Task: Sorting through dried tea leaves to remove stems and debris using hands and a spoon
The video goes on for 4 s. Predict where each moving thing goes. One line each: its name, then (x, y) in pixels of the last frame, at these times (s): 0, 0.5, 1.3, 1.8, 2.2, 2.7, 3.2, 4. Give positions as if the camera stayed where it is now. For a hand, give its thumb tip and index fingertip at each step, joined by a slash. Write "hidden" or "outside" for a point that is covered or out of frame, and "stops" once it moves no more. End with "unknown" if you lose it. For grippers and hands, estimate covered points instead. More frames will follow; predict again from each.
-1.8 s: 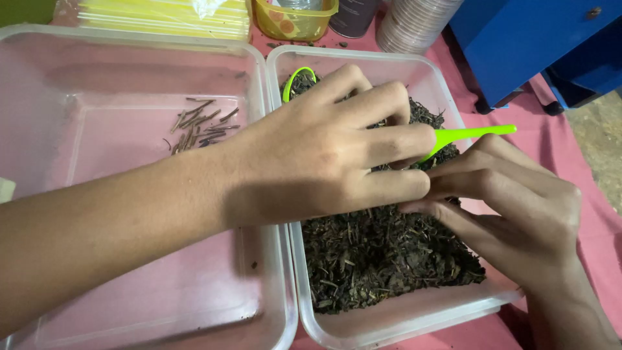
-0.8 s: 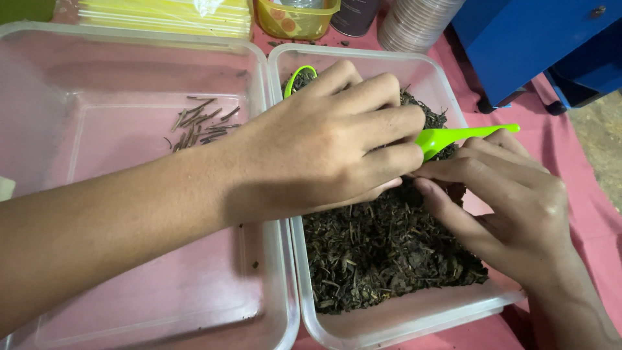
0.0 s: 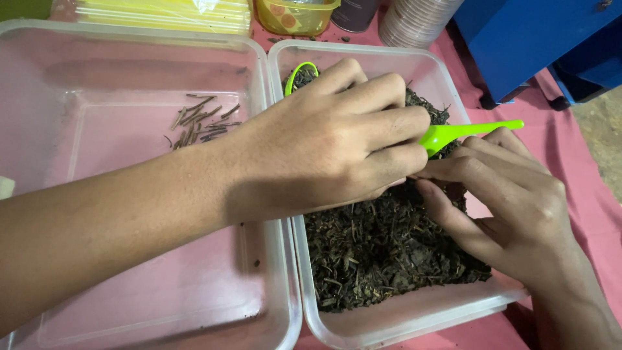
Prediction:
green plastic spoon: (462, 130) (462, 130) (462, 130) (462, 130) (462, 130) (462, 130) (462, 130) (466, 110)
small bunch of tea stems: (412, 177) (408, 176) hidden hidden hidden hidden (410, 156) (414, 167)
left hand: (417, 141)/(403, 148) (402, 155)/(396, 156) (398, 165)/(400, 149) (406, 168)/(400, 154) (409, 152)/(394, 145) (405, 155)/(394, 140) (399, 155)/(388, 137) (401, 162)/(394, 151)
right hand: (417, 178)/(425, 177) (417, 182)/(425, 179) (590, 318)/(593, 291) (458, 297)/(479, 240) (416, 181)/(421, 172) (418, 170)/(414, 163) (430, 152)/(415, 147) (486, 108)/(472, 104)

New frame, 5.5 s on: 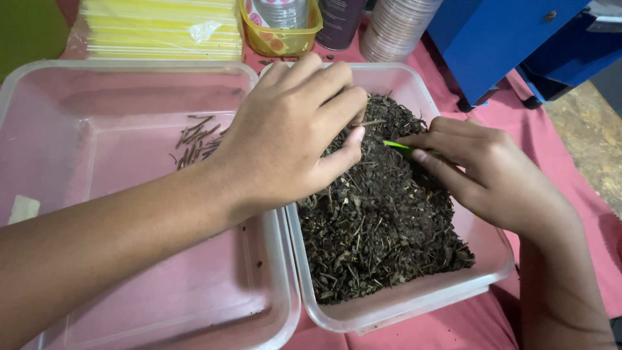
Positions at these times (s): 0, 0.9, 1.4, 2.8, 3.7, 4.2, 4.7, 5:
green plastic spoon: (408, 149) (417, 170) (413, 149) (434, 108) (439, 163) (436, 155) (441, 130) (405, 150)
small bunch of tea stems: (366, 123) hidden hidden (357, 107) (359, 107) (360, 106) (360, 104) hidden
left hand: (359, 126)/(346, 115) (354, 123)/(341, 116) (350, 120)/(339, 118) (347, 114)/(339, 115) (346, 118)/(338, 118) (348, 117)/(339, 115) stops
right hand: (417, 159)/(399, 143) (448, 171)/(421, 169) (444, 145)/(414, 144) (458, 100)/(445, 105) (473, 160)/(428, 165) (452, 141)/(411, 153) (436, 126)/(436, 117) (422, 154)/(387, 136)

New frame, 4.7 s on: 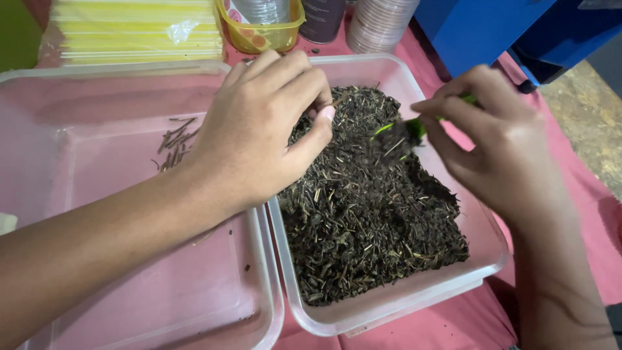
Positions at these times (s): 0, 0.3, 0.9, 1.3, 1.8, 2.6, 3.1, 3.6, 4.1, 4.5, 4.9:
green plastic spoon: (420, 123) (381, 147) (411, 114) (425, 143) (409, 174) (419, 169) (423, 178) (424, 153) (411, 178) (444, 133) (413, 164)
right hand: (421, 118)/(420, 109) (406, 148)/(369, 132) (450, 96)/(419, 112) (492, 133)/(430, 140) (446, 168)/(397, 173) (441, 156)/(407, 169) (435, 155)/(411, 176) (471, 129)/(425, 147) (434, 162)/(398, 170) (486, 106)/(439, 118) (429, 147)/(408, 158)

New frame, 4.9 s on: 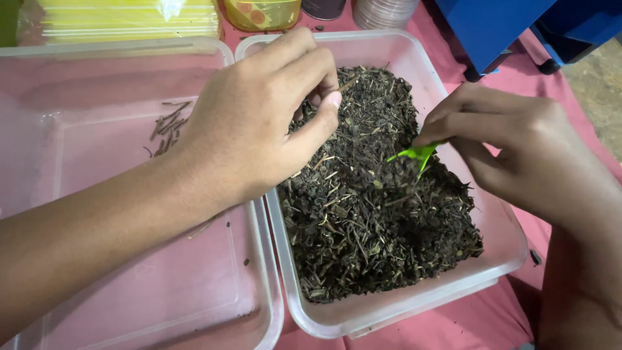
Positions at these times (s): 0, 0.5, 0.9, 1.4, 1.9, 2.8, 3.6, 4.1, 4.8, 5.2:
green plastic spoon: (424, 151) (426, 164) (429, 165) (427, 154) stops
small bunch of tea stems: (345, 87) (343, 86) (344, 86) (362, 126) hidden hidden hidden hidden hidden hidden
thin brown tea stem: hidden (411, 241) (411, 241) (411, 241) (411, 241) (411, 241) (411, 241) (411, 241) (423, 152) (418, 140)
left hand: (331, 99)/(325, 99) (330, 98)/(324, 98) (332, 97)/(326, 100) (354, 130)/(341, 116) (361, 153)/(336, 155) (199, 183)/(177, 182) (435, 162)/(430, 146) (408, 119)/(404, 129) (417, 143)/(402, 157) (410, 146)/(402, 147)
right hand: (444, 132)/(420, 144) (441, 148)/(412, 164) (433, 155)/(406, 165) (390, 161)/(383, 113) (388, 151)/(389, 143) (351, 119)/(356, 105) (444, 198)/(423, 192) (424, 251)/(423, 233) (440, 156)/(432, 158) (439, 143)/(437, 144)

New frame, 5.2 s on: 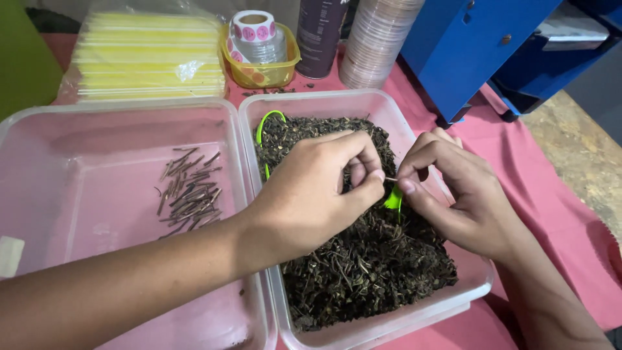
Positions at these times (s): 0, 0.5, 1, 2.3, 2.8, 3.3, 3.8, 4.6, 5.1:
left hand: (379, 184)/(372, 184) (379, 182)/(376, 185) (382, 176)/(378, 185) (381, 171)/(376, 181) (379, 170)/(371, 188) (376, 168)/(365, 193) (378, 167)/(369, 183) (376, 175)/(369, 180) (374, 177)/(367, 186)
right hand: (403, 181)/(403, 182) (403, 173)/(404, 164) (405, 170)/(407, 166) (401, 173)/(406, 164) (405, 171)/(406, 162) (404, 173)/(405, 173) (404, 172)/(402, 171) (394, 177)/(397, 175) (387, 189)/(389, 187)

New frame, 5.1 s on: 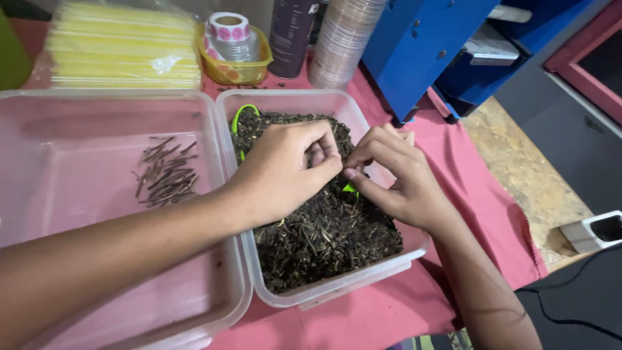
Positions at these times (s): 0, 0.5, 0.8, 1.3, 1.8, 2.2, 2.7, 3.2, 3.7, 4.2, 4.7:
green plastic spoon: (351, 186) (351, 186) (351, 186) (358, 167) (359, 141) (350, 137) (357, 152) (340, 165) (341, 176) (351, 149) (357, 128)
thin brown tea stem: (344, 168) (344, 162) (345, 154) (340, 139) (338, 138) (337, 136) (338, 137) (337, 132) stops
left hand: (335, 161)/(330, 168) (333, 156)/(329, 166) (338, 145)/(321, 162) (324, 140)/(324, 145) (321, 140)/(324, 144) (320, 137)/(322, 142) (319, 137)/(321, 141) (319, 137)/(322, 137) (319, 135)/(323, 136) (320, 134)/(321, 139) (321, 129)/(318, 144)
right hand: (346, 170)/(347, 169) (348, 171)/(349, 170) (373, 147)/(356, 133) (367, 168)/(354, 144) (372, 142)/(371, 133) (363, 153)/(351, 131) (362, 147)/(353, 150) (356, 174)/(339, 159) (363, 177)/(348, 177) (373, 145)/(358, 148) (374, 135)/(366, 125)

